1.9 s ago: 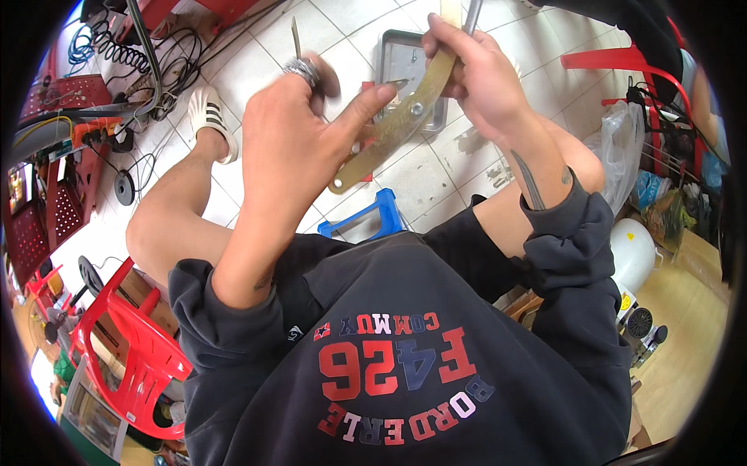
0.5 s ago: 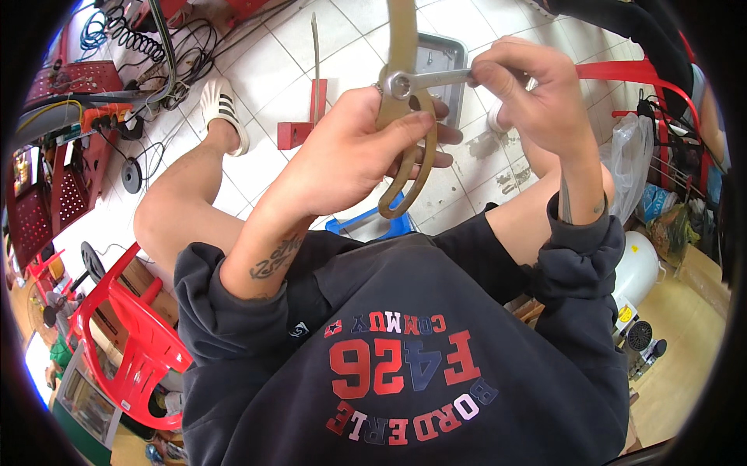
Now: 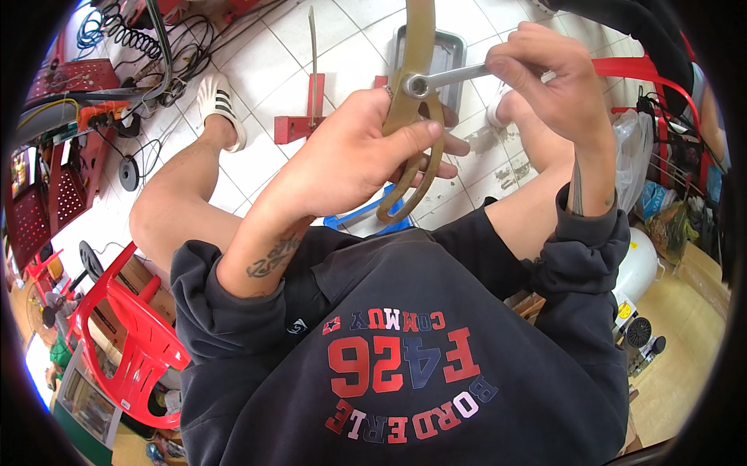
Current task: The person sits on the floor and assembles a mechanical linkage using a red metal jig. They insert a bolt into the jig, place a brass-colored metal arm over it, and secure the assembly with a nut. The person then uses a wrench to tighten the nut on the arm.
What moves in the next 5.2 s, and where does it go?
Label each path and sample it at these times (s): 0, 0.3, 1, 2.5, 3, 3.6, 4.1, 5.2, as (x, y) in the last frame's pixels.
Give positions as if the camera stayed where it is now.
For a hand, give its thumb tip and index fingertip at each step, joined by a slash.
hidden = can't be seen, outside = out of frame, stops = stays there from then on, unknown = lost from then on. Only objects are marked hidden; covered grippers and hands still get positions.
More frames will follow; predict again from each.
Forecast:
brass-colored curved linkage arm assembly: (413, 93) (408, 104) (409, 136) (414, 160) (413, 160) (407, 150) (405, 137) (376, 84)
silver wrench: (467, 73) (459, 82) (425, 155) (448, 120) (453, 119) (450, 124) (452, 116) (411, 88)
small silver bolt: (417, 86) (410, 94) hidden (419, 154) (421, 153) (412, 143) (408, 129) (377, 64)
left hand: (442, 122)/(451, 120) (429, 133)/(436, 135) (419, 175)/(432, 171) (424, 192)/(422, 201) (425, 191)/(425, 198) (420, 180)/(421, 186) (421, 162)/(426, 170) (400, 92)/(408, 99)
right hand: (497, 67)/(497, 61) (484, 73)/(484, 63) (444, 164)/(481, 174) (446, 120)/(475, 86) (445, 133)/(475, 93) (449, 106)/(487, 105) (451, 111)/(476, 100) (434, 137)/(439, 101)

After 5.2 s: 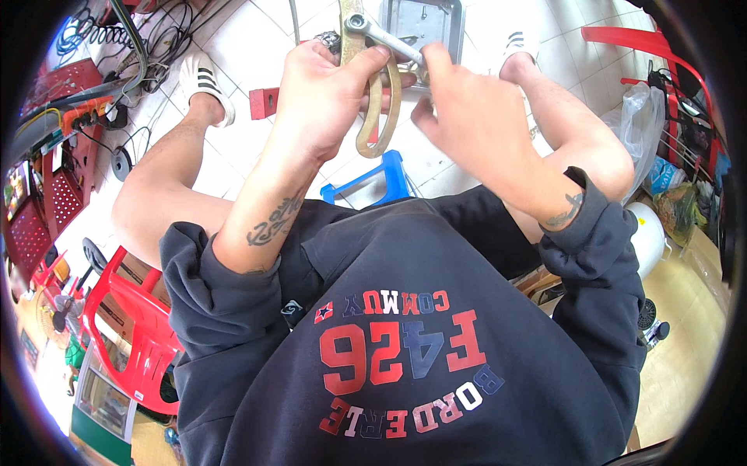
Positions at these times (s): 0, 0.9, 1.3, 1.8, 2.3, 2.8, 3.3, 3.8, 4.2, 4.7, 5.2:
brass-colored curved linkage arm assembly: (356, 44) (348, 26) (384, 53) (408, 110) (419, 129) (424, 143) (426, 144) (449, 125) (427, 115) (404, 99) (403, 71)
silver wrench: (399, 47) (397, 26) (474, 22) (480, 53) (470, 88) (459, 109) (459, 102) (453, 87) (434, 64) (440, 64) (443, 45)
small silver bolt: (357, 22) (375, 30) (388, 36) (416, 98) (427, 125) (435, 144) (431, 146) hidden hidden hidden hidden
left hand: (384, 51)/(396, 59) (391, 60)/(402, 36) (415, 98)/(424, 72) (415, 148)/(403, 136) (408, 172)/(398, 143) (413, 175)/(399, 158) (411, 173)/(401, 160) (435, 156)/(408, 165) (422, 123)/(397, 158) (412, 99)/(383, 147) (406, 68)/(408, 106)
right hand: (429, 101)/(433, 61) (431, 51)/(410, 23) (491, 26)/outside (506, 45)/(515, 27) (492, 68)/(489, 39) (478, 93)/(473, 75) (470, 92)/(474, 67) (460, 85)/(458, 49) (456, 79)/(439, 17) (468, 63)/(459, 32) (465, 54)/(468, 22)

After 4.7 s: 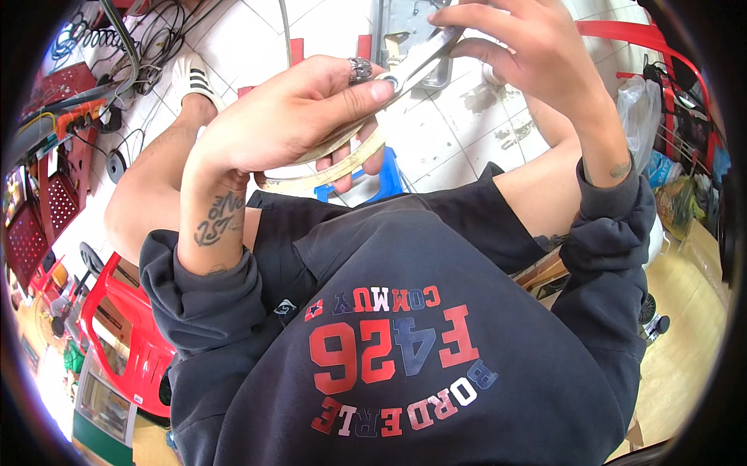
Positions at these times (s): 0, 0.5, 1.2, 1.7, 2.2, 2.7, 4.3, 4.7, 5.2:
brass-colored curved linkage arm assembly: (391, 90) (389, 61) (353, 24) (379, 35) (378, 47) (371, 41) (375, 39) (376, 35) (403, 85)
silver wrench: (427, 54) (430, 34) outside (434, 23) (431, 41) (420, 33) (442, 49) outside (418, 33)
small silver bolt: hidden hidden (349, 7) (380, 26) (378, 41) (369, 31) (371, 30) (371, 23) (392, 35)
left hand: (397, 88)/(370, 139) (391, 57)/(395, 97) (379, 29)/(380, 35) (433, 66)/(396, 64) (425, 86)/(359, 85) (412, 63)/(360, 75) (393, 93)/(360, 96) (416, 83)/(372, 86) (430, 139)/(367, 117)
right hand: (457, 52)/(446, 21) (452, 43)/(454, 10) outside/(460, 2) (447, 35)/(435, 25) (431, 50)/(447, 49) (426, 40)/(451, 51) (492, 33)/(483, 23) (512, 13)/outside (406, 67)/(389, 49)

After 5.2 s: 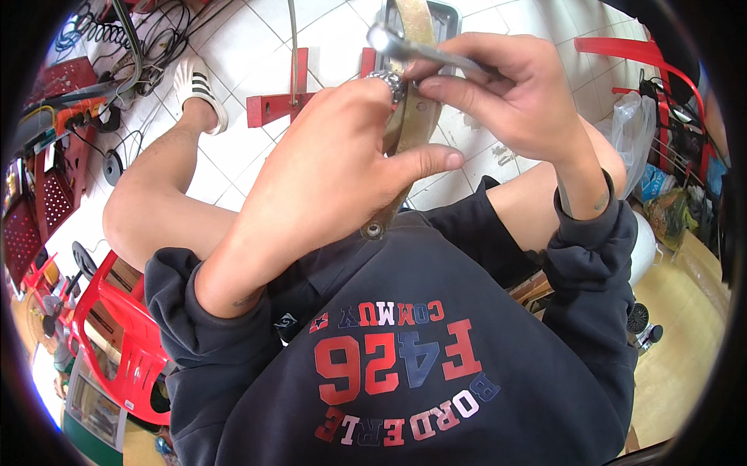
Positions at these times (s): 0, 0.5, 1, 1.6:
brass-colored curved linkage arm assembly: (421, 107) (429, 119) (415, 118) (421, 75)
silver wrench: (441, 57) (478, 40) (421, 86) (443, 49)
small silver bolt: (413, 56) (433, 72) (440, 67) (447, 62)
left hand: (445, 162)/(383, 136) (457, 187)/(381, 161) (456, 167)/(412, 134) (437, 129)/(404, 106)
right hand: (427, 90)/(411, 70) (439, 72)/(433, 54) (427, 131)/(411, 102) (448, 71)/(446, 41)

